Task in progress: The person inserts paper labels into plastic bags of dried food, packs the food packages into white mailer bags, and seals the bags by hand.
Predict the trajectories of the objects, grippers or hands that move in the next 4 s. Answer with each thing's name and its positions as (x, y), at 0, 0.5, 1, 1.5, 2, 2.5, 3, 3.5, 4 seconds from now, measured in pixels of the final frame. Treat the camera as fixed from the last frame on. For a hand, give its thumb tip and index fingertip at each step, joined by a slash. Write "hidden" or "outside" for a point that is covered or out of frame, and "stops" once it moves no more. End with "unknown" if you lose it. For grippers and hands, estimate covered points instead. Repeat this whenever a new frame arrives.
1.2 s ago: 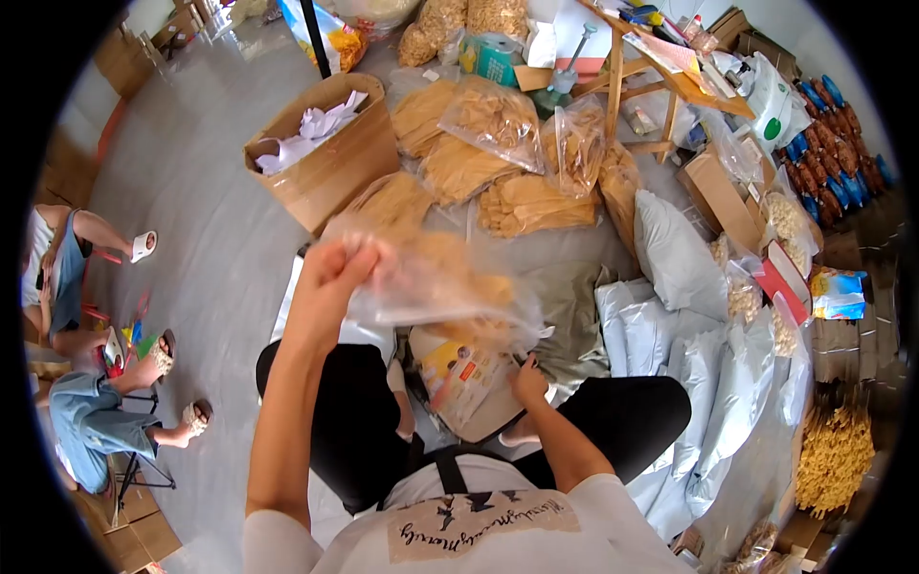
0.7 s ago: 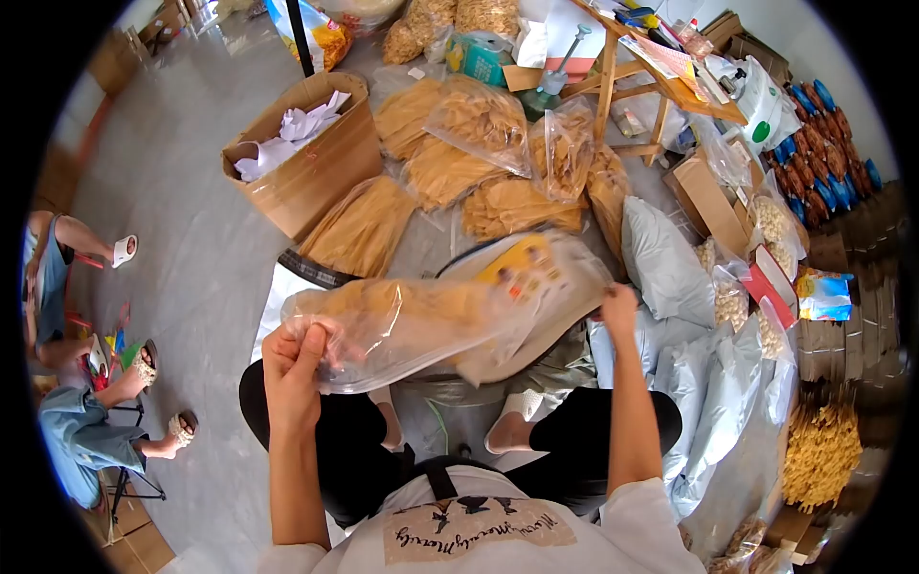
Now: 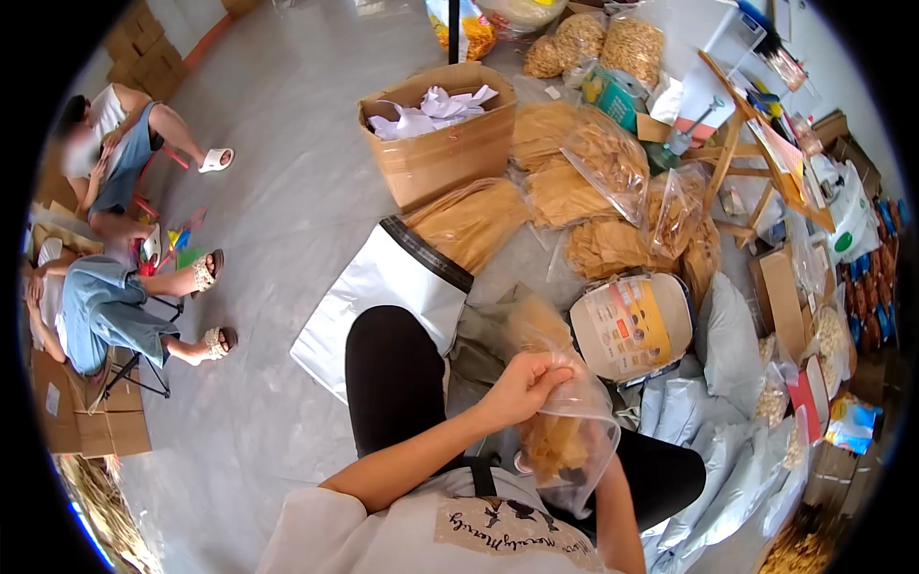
clear plastic bag of dried tofu strips: (557, 409) (552, 356) (538, 342) (538, 346) (589, 298) (546, 440) (541, 545) stops
white mailer bag with black lining: (370, 297) (370, 297) (370, 302) (369, 311) (362, 321) (417, 236) (629, 467) (650, 388) (629, 267)
left hand: (568, 376)/(577, 379) (448, 213)/(450, 222) (420, 263)/(409, 277) (410, 275)/(407, 281) (356, 270)/(349, 251) (444, 47)/(444, 29) (740, 411)/(746, 378) (514, 218)/(544, 200) (499, 165)/(497, 168)
right hand: (593, 409)/(571, 403) (598, 402)/(594, 380) (579, 398)/(569, 377) (579, 398)/(570, 380) (660, 319)/(652, 298) (563, 557)/(528, 543) (633, 543)/(694, 513) (747, 402)/(750, 382) (726, 301)/(729, 269)

